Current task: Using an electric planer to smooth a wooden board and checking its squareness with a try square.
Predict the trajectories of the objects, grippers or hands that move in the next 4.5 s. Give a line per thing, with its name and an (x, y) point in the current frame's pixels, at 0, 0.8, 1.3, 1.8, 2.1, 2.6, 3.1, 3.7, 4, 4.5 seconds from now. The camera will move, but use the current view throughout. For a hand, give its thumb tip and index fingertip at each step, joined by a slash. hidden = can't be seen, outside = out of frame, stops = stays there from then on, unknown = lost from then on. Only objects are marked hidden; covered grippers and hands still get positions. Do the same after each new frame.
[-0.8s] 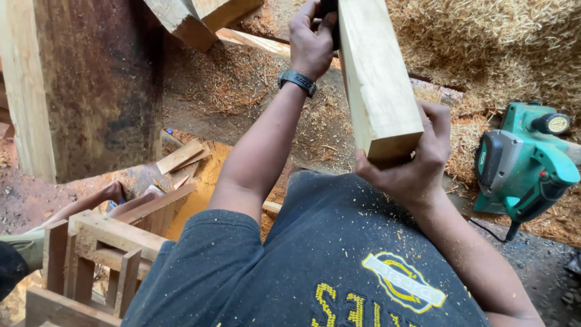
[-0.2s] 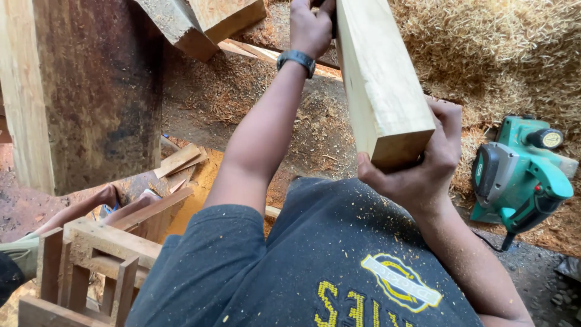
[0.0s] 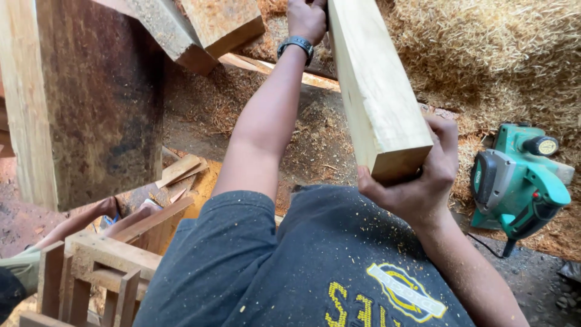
pale wooden board: (377, 86) (374, 77) (392, 105) (415, 133) (420, 143) (413, 136) (385, 135) (381, 140) stops
try square with black handle and steel blade: hidden hidden (341, 26) (431, 99) (405, 111) (290, 165) (310, 114) (308, 125) (311, 128) (313, 127)
green electric planer: (516, 183) (516, 183) (516, 183) (516, 183) (516, 183) (516, 183) (516, 183) (517, 194) (462, 200) (417, 186)
left hand: outside outside (339, 54)/(343, 50) (377, 143)/(380, 134) (384, 147)/(384, 143) (304, 162)/(295, 167) (325, 152)/(317, 150) (323, 147)/(311, 142) stops
right hand: (361, 167)/(409, 127) (358, 165)/(406, 129) (375, 175)/(419, 136) (394, 179)/(433, 145) (400, 177)/(439, 147) (396, 171)/(440, 141) (390, 204)/(413, 174) (568, 212)/(525, 209) (507, 249)/(472, 238) (436, 224)/(416, 217)

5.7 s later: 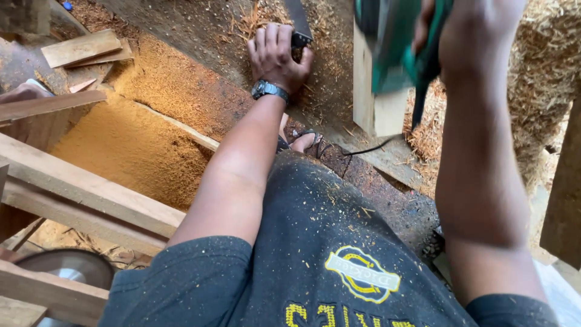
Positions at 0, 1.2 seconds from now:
green electric planer: (395, 36) (404, 108)
right hand: outside/(437, 18) (436, 139)/(411, 136)

